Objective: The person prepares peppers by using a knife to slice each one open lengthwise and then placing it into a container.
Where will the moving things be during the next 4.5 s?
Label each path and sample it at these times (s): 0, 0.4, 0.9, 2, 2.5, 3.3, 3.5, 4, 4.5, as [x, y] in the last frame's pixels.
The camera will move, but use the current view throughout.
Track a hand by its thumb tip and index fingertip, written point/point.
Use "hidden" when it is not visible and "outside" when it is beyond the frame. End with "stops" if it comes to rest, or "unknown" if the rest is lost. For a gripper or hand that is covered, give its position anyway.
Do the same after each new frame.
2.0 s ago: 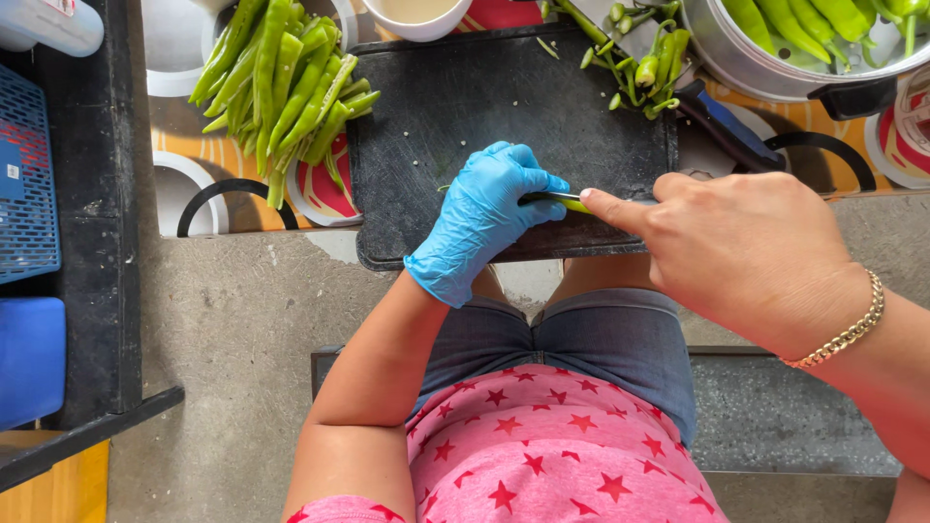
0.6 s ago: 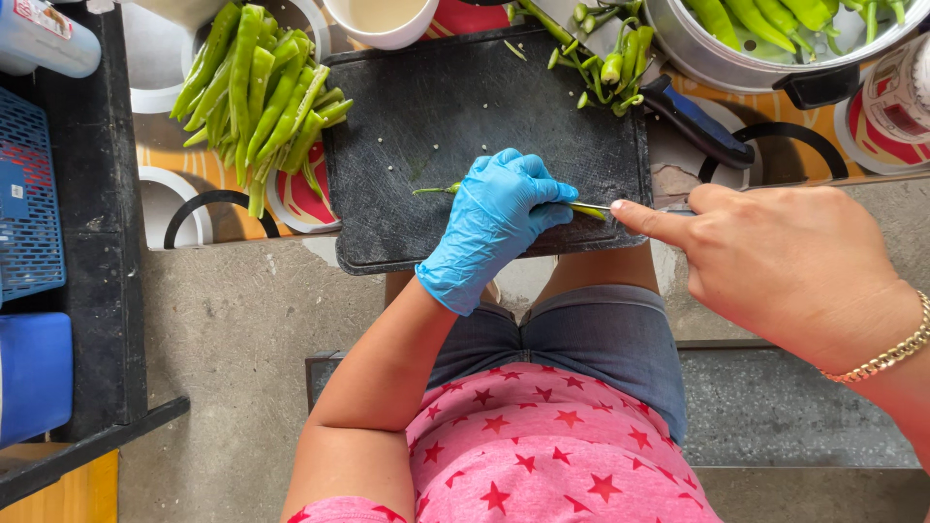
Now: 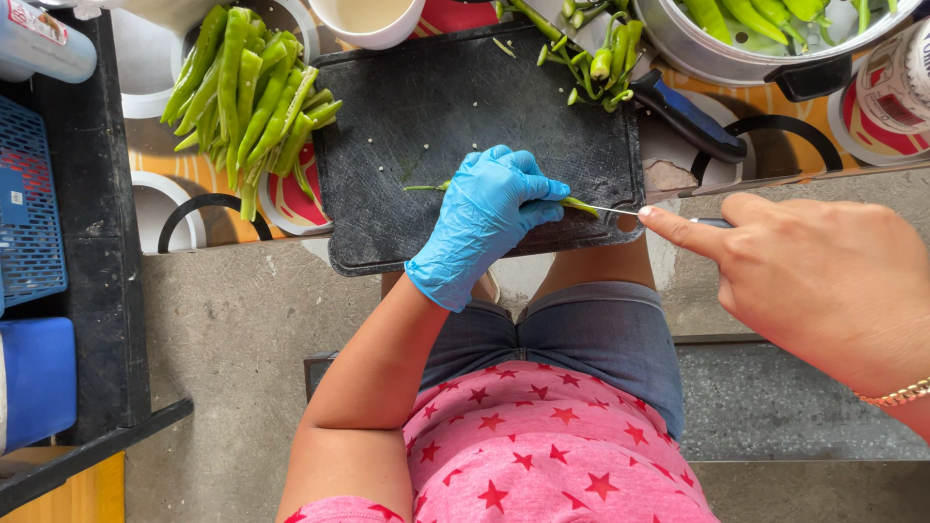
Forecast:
small kitchen knife: [668, 218] [682, 225] [702, 276] [573, 204] [560, 193] [623, 110] [624, 104] [629, 123] [635, 121]
long green pepper: [520, 192] [517, 189] [485, 186] [463, 176] [460, 179] [237, 68] [206, 53] hidden hidden
long green pepper: [708, 17] [708, 17] [708, 17] [708, 17] [708, 17] [708, 17] [708, 17] [708, 17] outside
left hand: [560, 218]/[561, 195] [559, 212]/[560, 189] [473, 217]/[497, 181] [512, 167]/[521, 136] [512, 169]/[505, 127] [261, 67]/[241, 47] [209, 38]/[195, 15] [695, 0]/outside outside
right hand: [754, 263]/[660, 209] [767, 269]/[687, 217] [730, 306]/[710, 252] [589, 254]/[573, 201] [575, 240]/[558, 187] [636, 151]/[620, 105] [636, 146]/[621, 102] [636, 165]/[619, 118] [644, 164]/[627, 114]

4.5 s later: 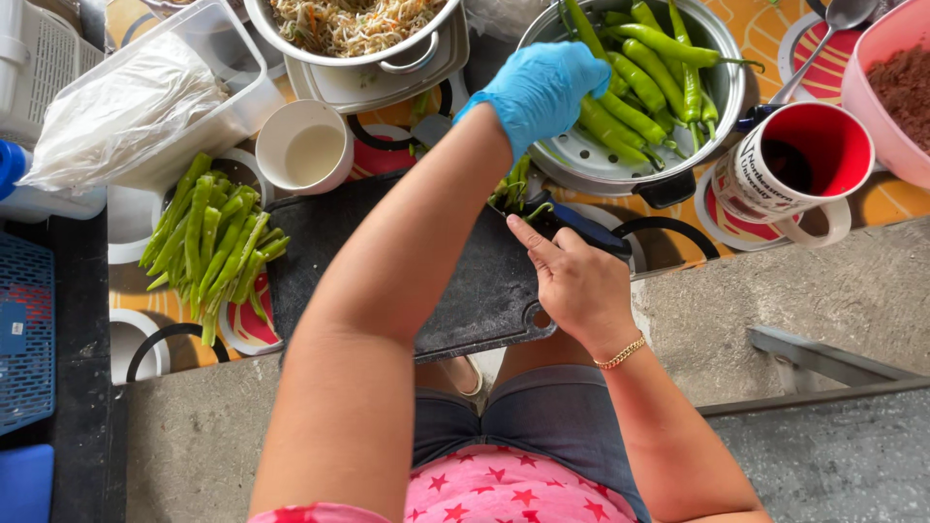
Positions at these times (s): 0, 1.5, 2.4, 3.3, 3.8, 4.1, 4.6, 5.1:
small kitchen knife: [516, 222] [446, 309] [417, 307] [426, 300] [432, 301] [446, 299] [455, 301] [472, 300]
long green pepper: [570, 109] [452, 292] [456, 289] [448, 290] [448, 295] [447, 299] stops
left hand: [571, 94]/[590, 87] [419, 320]/[411, 288] [420, 321]/[414, 288] [434, 320]/[428, 288] [428, 322]/[427, 293] [426, 325]/[425, 293] [443, 324]/[437, 301] [444, 324]/[441, 300]
right hand: [531, 254]/[507, 218] [486, 327]/[437, 308] [476, 348]/[420, 304] [485, 321]/[426, 294] [496, 329]/[436, 297] [511, 320]/[450, 292] [511, 325]/[454, 295] [540, 327]/[477, 299]

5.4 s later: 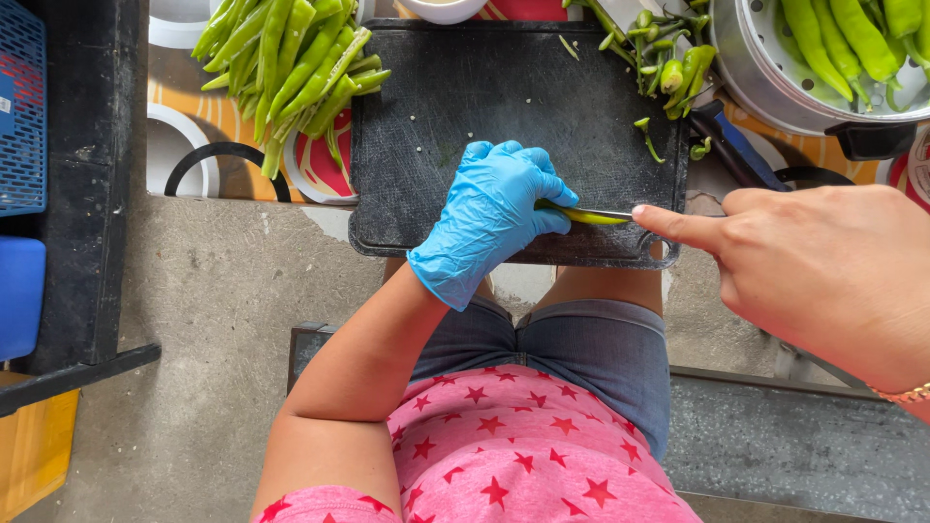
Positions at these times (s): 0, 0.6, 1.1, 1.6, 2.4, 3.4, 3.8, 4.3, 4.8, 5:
small kitchen knife: [648, 218] [650, 222] [669, 230] [692, 242] [715, 277] [626, 219] [617, 202] [611, 211] [689, 161] [684, 134]
long green pepper: [561, 209] [557, 212] [556, 214] [551, 212] [535, 170] [527, 158] [528, 159] [528, 160] [509, 170] [519, 172]
left hand: [563, 234]/[568, 205] [581, 239]/[589, 212] [579, 238]/[587, 214] [580, 236]/[587, 210] [523, 210]/[551, 187] [562, 159]/[582, 130] [563, 159]/[583, 132] [563, 159]/[560, 117] [537, 134]/[533, 122] [550, 154]/[536, 122]
right hand: [739, 265]/[648, 213] [740, 273]/[653, 217] [766, 282]/[677, 224] [772, 282]/[691, 229] [733, 325]/[726, 263] [627, 274]/[630, 215] [617, 251]/[618, 191] [612, 261]/[611, 206] [682, 212]/[690, 160] [683, 169]/[694, 117]

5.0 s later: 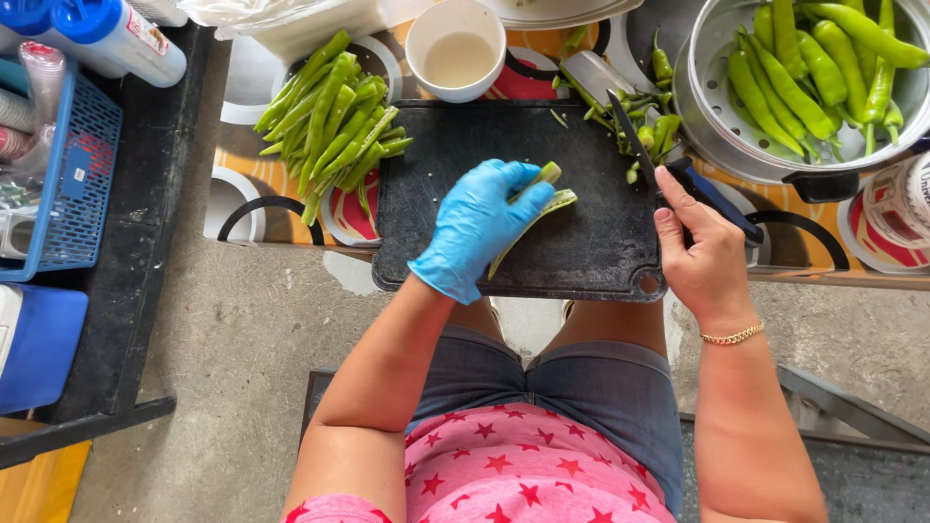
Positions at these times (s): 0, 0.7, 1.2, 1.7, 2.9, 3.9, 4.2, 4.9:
small kitchen knife: [654, 177] [680, 184] [674, 186] [692, 193] [629, 259] [591, 242] [578, 236] [572, 234]
long green pepper: [523, 211] [339, 99] hidden hidden hidden hidden hidden hidden
long green pepper: [759, 105] [759, 105] [759, 105] [734, 132] [556, 238] [547, 237] stops
left hand: [548, 195]/[536, 172] [349, 89]/[349, 62] [611, 83]/[614, 44] [746, 98]/[743, 103] [533, 255]/[538, 215] stops
right hand: [657, 205]/[659, 164] [678, 216]/[686, 174] [674, 214]/[680, 174] [683, 215]/[684, 171] [669, 295]/[628, 260] [636, 268]/[589, 235] [622, 253]/[578, 229] [640, 258]/[568, 232]

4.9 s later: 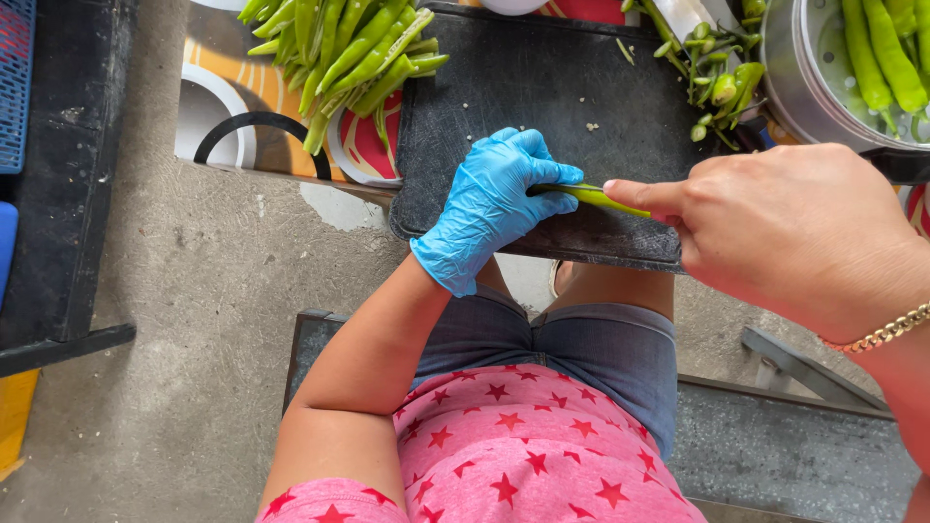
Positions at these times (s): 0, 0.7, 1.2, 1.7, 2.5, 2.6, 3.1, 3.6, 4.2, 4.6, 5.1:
small kitchen knife: [625, 196] [663, 211] [662, 212] [682, 230] [705, 248] [705, 252] [714, 267] [725, 296] [672, 246] [661, 225] [652, 222]
long green pepper: [581, 192] [594, 199] [590, 204] [588, 204] [587, 204] [586, 204] [585, 204] [579, 189] [553, 167] [553, 162] [552, 158]
left hand: [568, 207]/[576, 174] [569, 210]/[577, 175] [594, 221]/[601, 195] [593, 223]/[600, 197] [619, 232]/[627, 212] [617, 233]/[625, 213] [614, 235]/[623, 214] [593, 239]/[610, 228] [583, 161]/[584, 126] [592, 165]/[607, 135] [595, 164]/[612, 136]
right hand: [709, 235]/[618, 193] [731, 253]/[663, 210] [729, 260]/[662, 209] [753, 274]/[685, 223] [770, 299]/[706, 237] [773, 305]/[712, 245] [775, 316]/[720, 260] [762, 341]/[734, 289] [674, 288]/[680, 234] [661, 274]/[664, 222] [656, 275]/[658, 219]

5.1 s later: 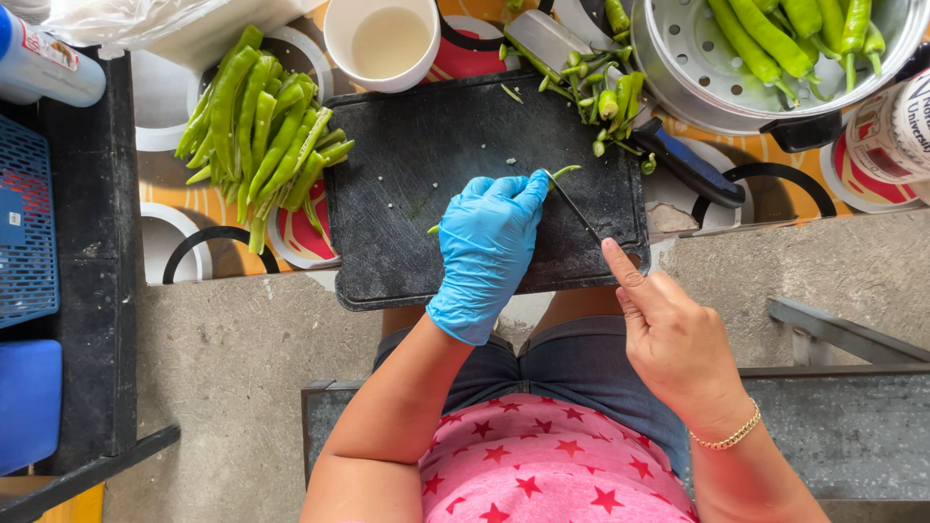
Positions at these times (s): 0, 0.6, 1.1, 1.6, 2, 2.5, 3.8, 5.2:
small kitchen knife: [602, 244] [574, 207] [627, 212] [650, 132] [651, 131] [658, 158] [679, 144] [576, 258]
long green pepper: [491, 206] [491, 204] [498, 207] [425, 168] [256, 106] hidden hidden hidden
long green pepper: [744, 44] [744, 44] [744, 44] [744, 44] [744, 44] [744, 44] [837, 0] [508, 250]
left hand: [536, 201]/[544, 172] [535, 202]/[544, 172] [531, 227]/[522, 172] [452, 170]/[441, 143] [295, 98]/[237, 42] [685, 75]/[721, 24] [731, 41]/outside [497, 260]/[496, 203]
right hand: [620, 295]/[604, 242] [588, 257]/[572, 203] [637, 256]/[624, 207] [653, 164]/[658, 110] [649, 163]/[661, 108] [644, 193]/[650, 143] [662, 171]/[668, 121] [618, 283]/[567, 255]

